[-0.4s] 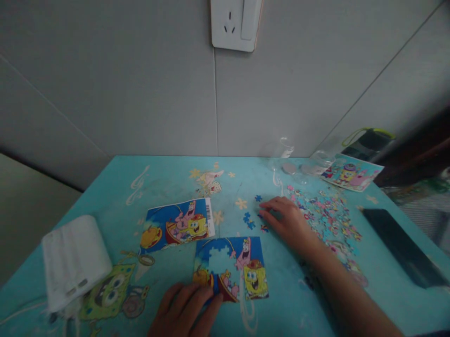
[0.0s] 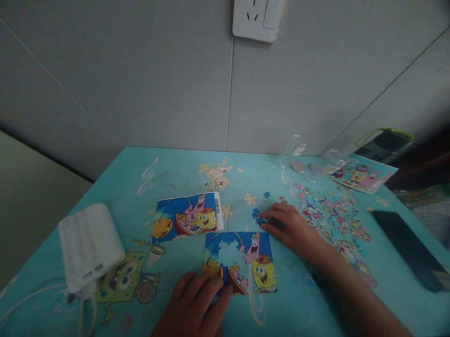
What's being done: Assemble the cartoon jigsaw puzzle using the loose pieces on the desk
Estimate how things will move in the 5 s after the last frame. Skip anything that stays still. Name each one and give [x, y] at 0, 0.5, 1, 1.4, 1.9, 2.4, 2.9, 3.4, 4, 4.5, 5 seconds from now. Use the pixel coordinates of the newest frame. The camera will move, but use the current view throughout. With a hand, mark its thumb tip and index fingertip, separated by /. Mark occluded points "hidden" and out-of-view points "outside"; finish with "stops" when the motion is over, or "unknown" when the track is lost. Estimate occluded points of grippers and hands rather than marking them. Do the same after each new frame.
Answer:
blue puzzle piece: [259, 221] [261, 221] [255, 228] [227, 240] [225, 246] [227, 254] [224, 256] [223, 256] [222, 263] [223, 263] hidden
left hand: [218, 306]/[232, 290] [218, 312]/[233, 290] [222, 314]/[236, 290] [229, 315]/[236, 289] [230, 314]/[237, 290] [229, 314]/[237, 290] [228, 314]/[237, 291] [229, 314]/[236, 289] [228, 313]/[235, 290] [228, 314]/[235, 288] [224, 314]/[235, 290]
right hand: [264, 225]/[259, 219] [264, 224]/[262, 221] [259, 231]/[249, 225] [230, 243]/[231, 240] [226, 249]/[226, 243] [229, 253]/[228, 255] [228, 257]/[221, 259] [228, 256]/[219, 257] [228, 261]/[223, 265] [228, 273]/[230, 280] [233, 278]/[231, 279]

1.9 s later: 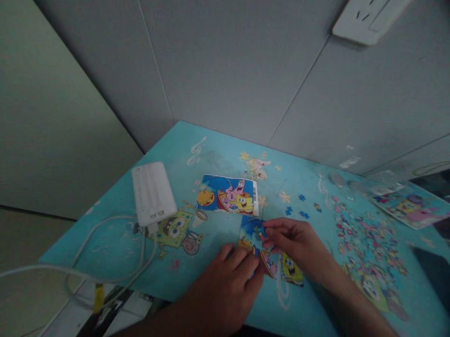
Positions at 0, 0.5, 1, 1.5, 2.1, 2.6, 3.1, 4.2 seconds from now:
blue puzzle piece: [261, 230] [260, 238] [256, 239] [255, 240] [253, 246] [253, 245] hidden hidden
left hand: [258, 290]/[265, 272] [257, 289]/[265, 272] [256, 289]/[264, 273] [257, 289]/[264, 272] [256, 288]/[263, 272] [256, 288]/[264, 270] [254, 287]/[264, 272] [249, 287]/[264, 272]
right hand: [265, 233]/[261, 229] [264, 237]/[262, 239] [261, 241]/[254, 241] [261, 241]/[252, 239] [259, 245]/[254, 247] [258, 255]/[259, 261] [264, 260]/[261, 261] [307, 218]/[306, 217]

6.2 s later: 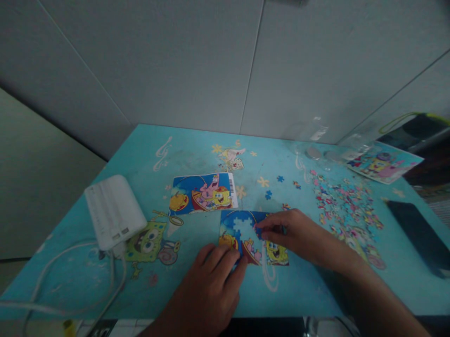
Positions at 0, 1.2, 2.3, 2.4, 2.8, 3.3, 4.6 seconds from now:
blue puzzle piece: [258, 230] [255, 232] [254, 233] [254, 233] [254, 234] [256, 236] [293, 193]
right hand: [264, 236]/[254, 234] [261, 239]/[261, 235] [257, 242]/[252, 233] [257, 241]/[251, 233] [258, 239]/[256, 233] [263, 237]/[255, 240] [296, 189]/[292, 186]

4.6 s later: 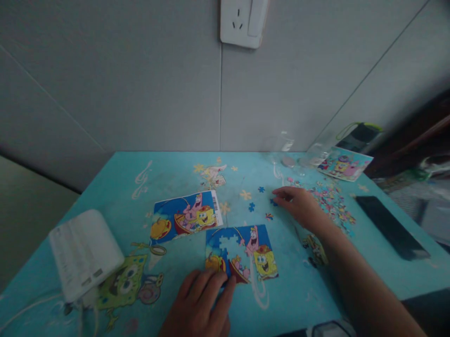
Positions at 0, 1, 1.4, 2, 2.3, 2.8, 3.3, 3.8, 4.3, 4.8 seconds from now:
blue and orange puzzle piece: hidden [250, 213] [233, 249] [230, 254] [230, 253] [231, 249] [230, 251] [230, 249] [237, 246] [250, 238]
right hand: [277, 197]/[273, 194] [255, 215]/[249, 209] [239, 249]/[235, 251] [238, 251]/[229, 252] [239, 253]/[229, 255] [239, 252]/[228, 247] [237, 253]/[231, 252] [234, 256]/[227, 243] [239, 245]/[241, 247] [263, 220]/[259, 221]

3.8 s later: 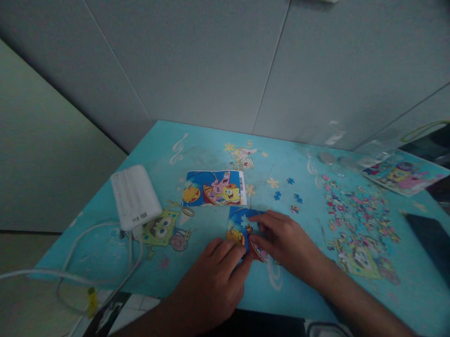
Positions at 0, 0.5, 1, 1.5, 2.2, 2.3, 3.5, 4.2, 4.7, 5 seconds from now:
blue and orange puzzle piece: [250, 229] [258, 228] [271, 225] [282, 221] [280, 221] [280, 221] [276, 220] [288, 198] [286, 195] [286, 195]
right hand: [254, 237]/[248, 223] [261, 228]/[262, 230] [289, 212]/[283, 211] [283, 230]/[284, 226] [283, 225]/[286, 225] [283, 226]/[286, 226] [280, 221]/[273, 222] [294, 197]/[289, 194] [291, 183]/[293, 181] [291, 184]/[294, 182]

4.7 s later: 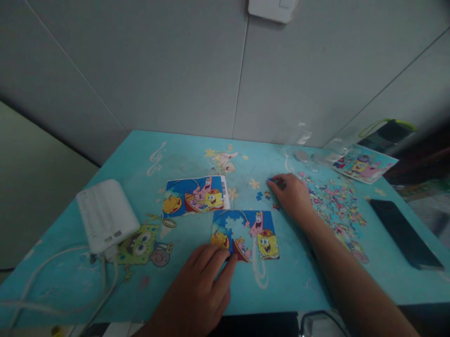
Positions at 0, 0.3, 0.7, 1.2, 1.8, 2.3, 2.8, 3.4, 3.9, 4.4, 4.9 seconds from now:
blue puzzle piece: [278, 196] [278, 196] [278, 196] [278, 196] [278, 196] [278, 196] [277, 197] [253, 212] [248, 230] [245, 235] [246, 235]
blue puzzle piece: [269, 181] [271, 181] [274, 182] [277, 182] [281, 182] [274, 184] stops
right hand: [271, 182]/[273, 180] [272, 183]/[274, 181] [275, 185]/[277, 183] [279, 184]/[280, 185] [283, 184]/[285, 184] [281, 191]/[280, 191] [278, 199]/[280, 200] [256, 215]/[252, 215] [252, 235]/[247, 240] [250, 238]/[245, 244] [251, 236]/[244, 240]

